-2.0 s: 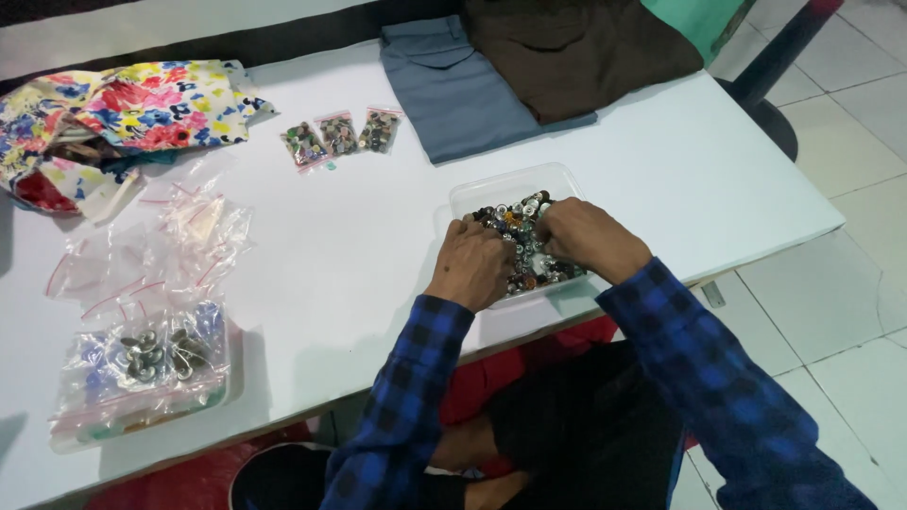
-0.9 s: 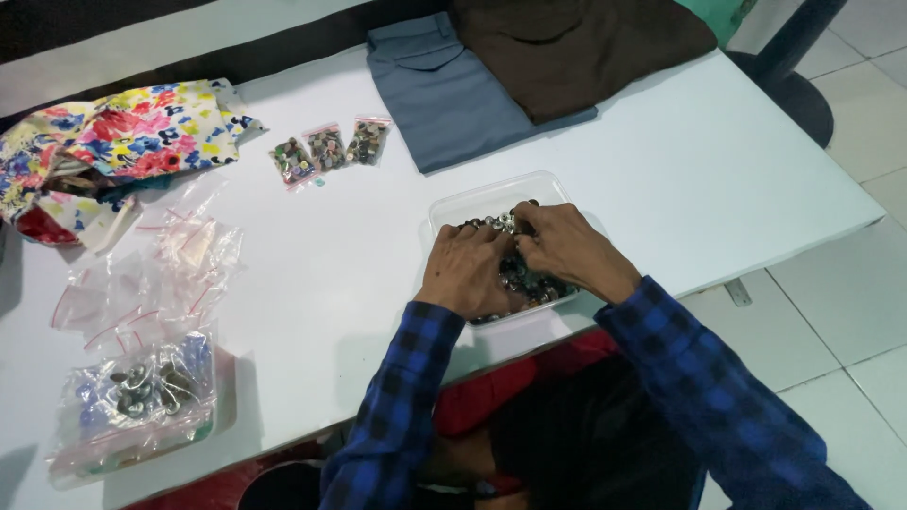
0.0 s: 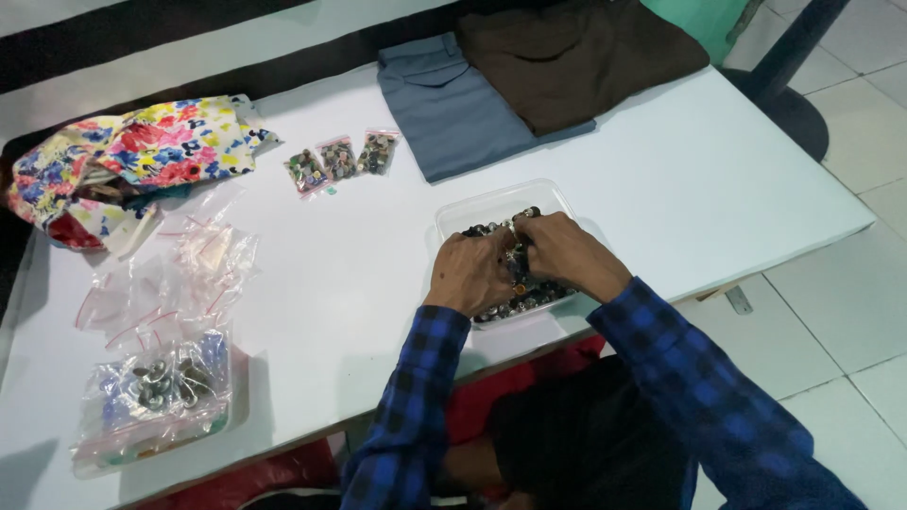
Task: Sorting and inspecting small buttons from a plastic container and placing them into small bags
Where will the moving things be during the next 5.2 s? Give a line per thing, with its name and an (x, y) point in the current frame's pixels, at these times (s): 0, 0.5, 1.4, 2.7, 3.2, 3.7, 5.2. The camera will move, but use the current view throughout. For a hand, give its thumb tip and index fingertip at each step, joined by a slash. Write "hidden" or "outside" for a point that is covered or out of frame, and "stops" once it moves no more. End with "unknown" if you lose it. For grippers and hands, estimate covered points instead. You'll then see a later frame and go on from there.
left hand: (503, 275)/(507, 250) (501, 273)/(508, 267) (492, 263)/(500, 239) (496, 239)/(502, 228) (498, 242)/(511, 229) (487, 230)/(495, 213) (482, 224)/(484, 218)
right hand: (530, 248)/(522, 238) (530, 256)/(528, 253) (530, 253)/(529, 252) (534, 258)/(529, 255) (541, 271)/(539, 266) (528, 242)/(515, 236) (533, 228)/(518, 225)

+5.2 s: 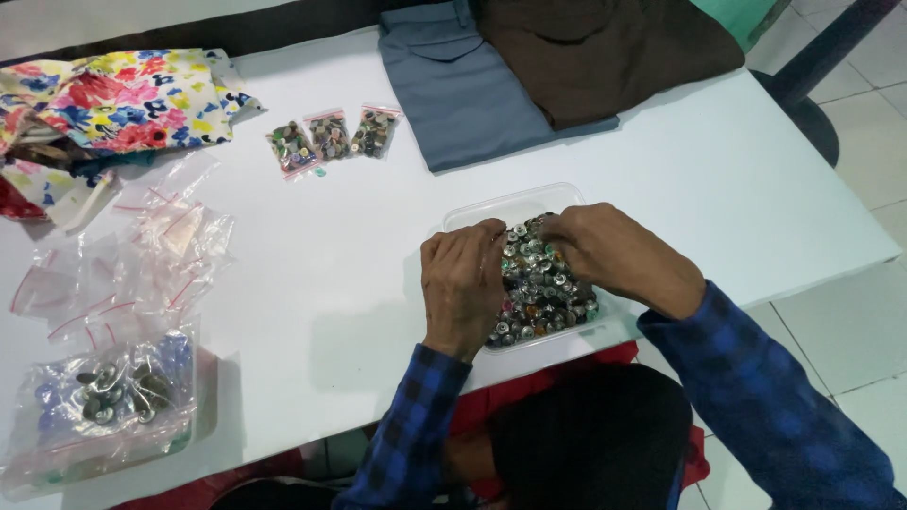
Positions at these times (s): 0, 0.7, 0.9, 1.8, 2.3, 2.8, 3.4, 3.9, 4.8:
dark brown button: hidden hidden (522, 232) (359, 327) (359, 336) (352, 322) (356, 321) (357, 318) (348, 314)
dark brown button: hidden hidden (533, 231) (369, 327) (371, 332) (365, 316) (371, 312) (371, 312) (364, 308)
left hand: (501, 238)/(504, 231) (502, 239)/(503, 233) (509, 237)/(516, 230) (358, 333)/(359, 329) (361, 340)/(359, 330) (356, 328)/(356, 319) (354, 327)/(355, 317) (357, 326)/(354, 311) (346, 323)/(351, 313)
right hand: (553, 243)/(536, 237) (561, 253)/(549, 234) (546, 239)/(531, 226) (372, 332)/(367, 322) (375, 337)/(371, 320) (371, 322)/(369, 308) (375, 319)/(373, 306) (373, 321)/(372, 300) (367, 314)/(367, 301)

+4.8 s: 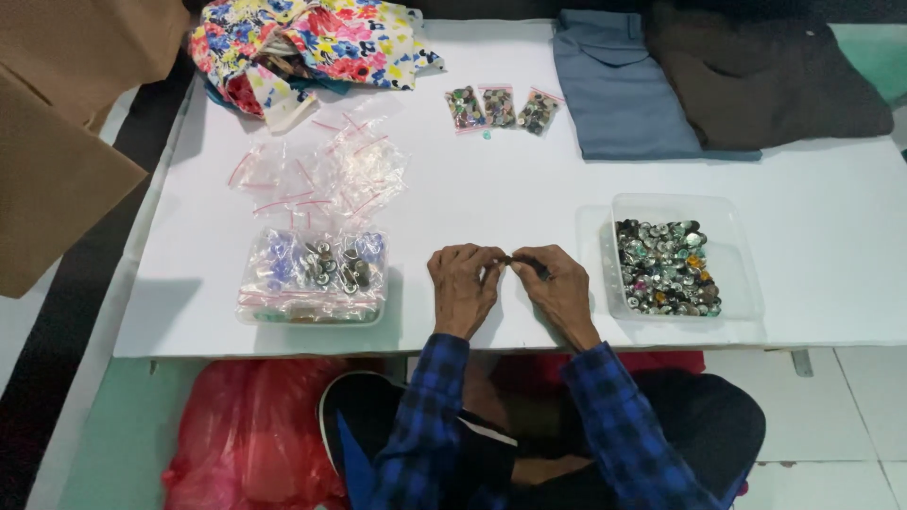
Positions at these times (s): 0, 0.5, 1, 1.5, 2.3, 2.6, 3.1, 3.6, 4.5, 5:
dark brown button: (503, 259) (506, 259) (507, 260) (504, 262) (537, 260) stops
dark brown button: (510, 259) (515, 260) (517, 259) (518, 260) (550, 256) stops
left hand: (498, 267)/(505, 260) (502, 266)/(506, 259) (501, 267)/(506, 256) (500, 272)/(500, 258) (648, 270)/(669, 257) (640, 285)/(676, 237) (643, 283)/(671, 246) (655, 274)/(675, 250) (680, 269)/(690, 258) (645, 274)/(683, 245)
right hand: (515, 265)/(515, 253) (515, 265)/(517, 253) (520, 264)/(520, 253) (518, 266)/(521, 249) (698, 257)/(698, 250) (699, 252)/(668, 232) (687, 259)/(673, 254) (709, 257)/(687, 249) (706, 254)/(684, 251) (693, 265)/(694, 262)

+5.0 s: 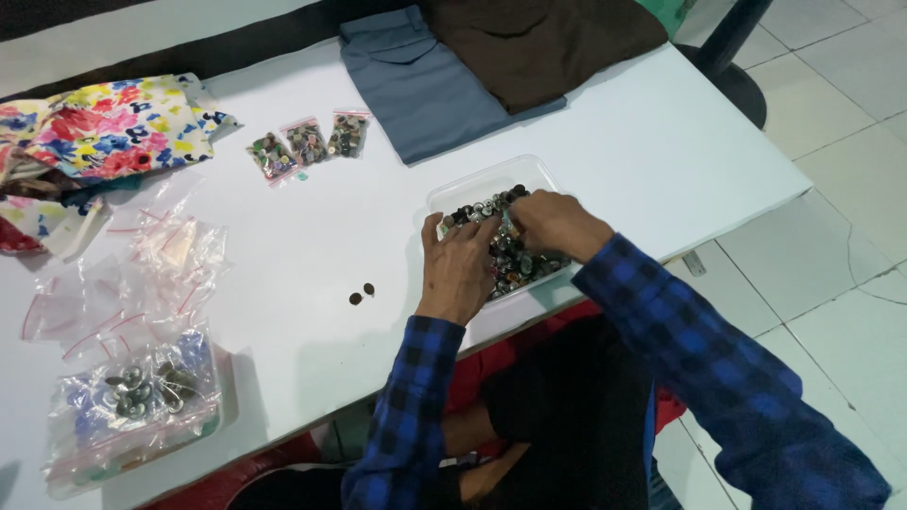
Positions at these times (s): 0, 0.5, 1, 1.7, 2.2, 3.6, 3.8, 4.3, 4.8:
dark brown button: hidden hidden hidden hidden hidden (498, 236) (499, 238) (404, 285) (354, 312)
dark brown button: hidden hidden hidden hidden hidden (508, 236) (505, 237) (410, 286) (361, 311)
left hand: (478, 265)/(498, 225) (491, 267)/(502, 235) (489, 265)/(502, 238) (496, 244)/(499, 239) (496, 247)/(503, 239) (503, 246)/(503, 236) (494, 244)/(498, 237) (404, 289)/(400, 286) (354, 318)/(353, 317)
right hand: (527, 235)/(529, 231) (521, 220)/(518, 228) (532, 226)/(534, 223) (555, 234)/(544, 235) (532, 220)/(535, 222) (515, 246)/(505, 239) (511, 237)/(501, 224) (426, 280)/(411, 270) (374, 304)/(362, 304)

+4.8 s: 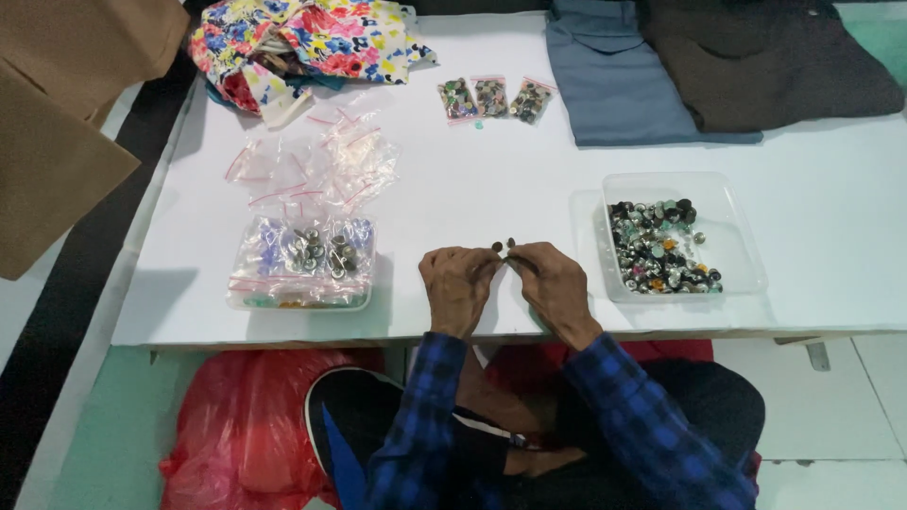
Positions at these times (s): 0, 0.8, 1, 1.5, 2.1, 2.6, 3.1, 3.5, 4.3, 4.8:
left hand: (497, 263)/(497, 262) (496, 259)/(491, 241) (495, 258)/(491, 242) (498, 257)/(494, 240) (506, 269)/(487, 234) (556, 276)/(552, 254) (632, 245)/(655, 232) (644, 238)/(662, 214) (657, 238)/(669, 229) (662, 235)/(672, 228)
right hand: (520, 258)/(511, 254) (507, 255)/(510, 235) (503, 254)/(506, 240) (509, 253)/(507, 235) (519, 265)/(536, 228) (658, 289)/(655, 275) (695, 218)/(692, 223) (701, 222)/(687, 225) (700, 236)/(686, 227) (699, 239)/(687, 230)

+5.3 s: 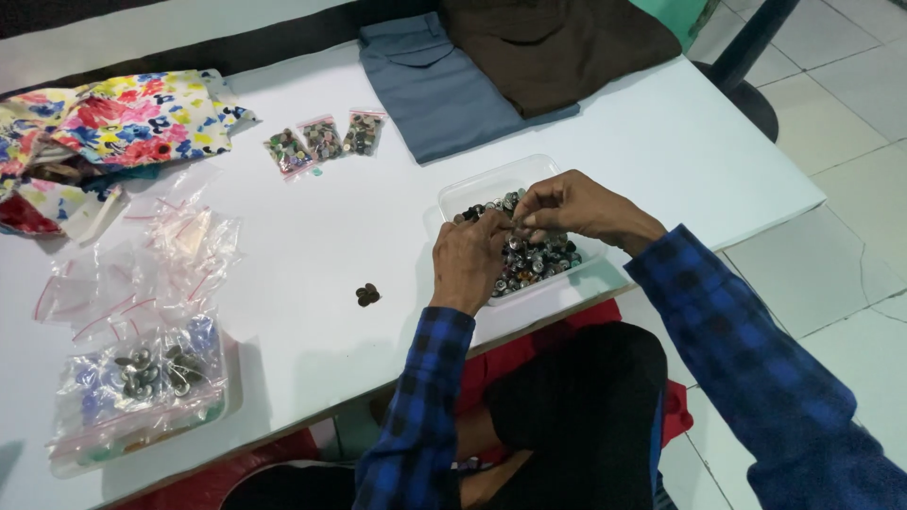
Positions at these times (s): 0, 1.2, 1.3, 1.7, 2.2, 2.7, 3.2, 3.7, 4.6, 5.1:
dark brown button: (510, 225) (366, 315) stops
dark brown button: (519, 224) (375, 312) (375, 311) (372, 309) (369, 306) (371, 305) stops
left hand: (504, 235)/(505, 228) (354, 324)/(354, 320) (353, 323)/(354, 318) (357, 323)/(348, 318) (356, 319)/(346, 315) (350, 321)/(343, 313) (357, 323)/(347, 311) (361, 331)/(346, 317) (495, 261)/(504, 220) (497, 262)/(501, 207)
right hand: (524, 225)/(514, 219) (375, 317)/(368, 311) (375, 311)/(368, 308) (371, 315)/(370, 300) (370, 313)/(368, 297) (372, 308)/(371, 295) (376, 305)/(381, 288) (387, 309)/(383, 296) (535, 211)/(521, 193) (521, 206)/(506, 208)

